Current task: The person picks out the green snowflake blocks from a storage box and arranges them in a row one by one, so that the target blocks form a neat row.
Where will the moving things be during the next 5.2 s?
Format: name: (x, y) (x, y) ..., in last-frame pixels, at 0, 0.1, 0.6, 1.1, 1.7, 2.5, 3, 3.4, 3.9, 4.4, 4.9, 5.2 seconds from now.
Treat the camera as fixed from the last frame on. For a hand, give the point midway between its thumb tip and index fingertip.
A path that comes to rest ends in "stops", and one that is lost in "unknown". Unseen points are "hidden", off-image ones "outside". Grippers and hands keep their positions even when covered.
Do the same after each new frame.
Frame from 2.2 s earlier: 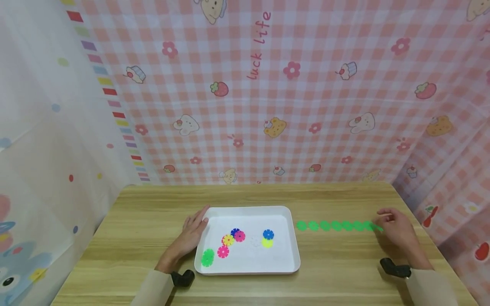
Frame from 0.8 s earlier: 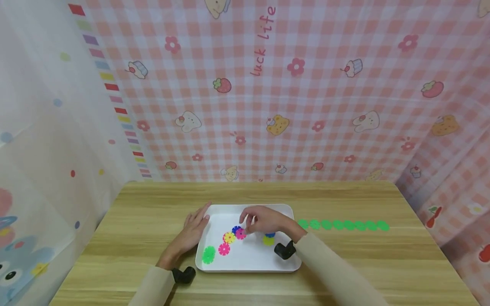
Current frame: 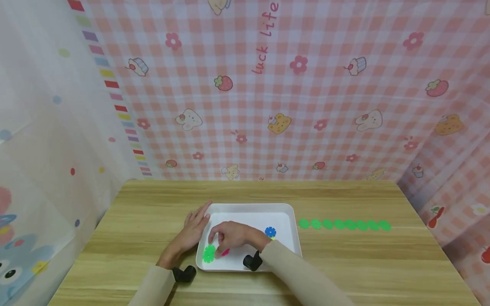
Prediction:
green snowflake block: (211, 251) (211, 251) (210, 251) (213, 253) (219, 253) (223, 252) (230, 247) (246, 233) (284, 218) (332, 208) (378, 209) (395, 218)
right hand: (214, 245) (213, 245) (211, 247) (215, 247) (217, 245) (220, 243) (225, 238) (241, 225) (279, 212) (325, 199) (370, 202) (387, 209)

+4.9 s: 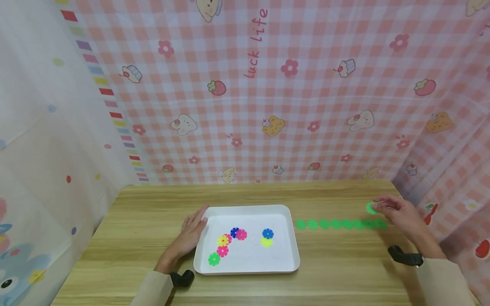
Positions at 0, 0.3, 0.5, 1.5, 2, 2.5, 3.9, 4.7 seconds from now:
green snowflake block: (372, 207) (389, 216) (393, 221) stops
green snowflake block: (214, 259) (214, 259) (214, 259) (214, 259) (214, 259) (214, 259) (213, 258) (221, 250)
right hand: (365, 201) (382, 208) (386, 212) (354, 200) (296, 201) (237, 226) (216, 252) (223, 242)

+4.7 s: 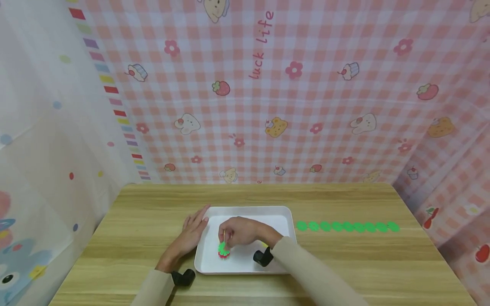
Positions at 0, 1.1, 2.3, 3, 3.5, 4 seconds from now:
green snowflake block: (224, 249) (331, 210) (404, 225) (400, 226) stops
right hand: (224, 242) (327, 204) (398, 220) stops

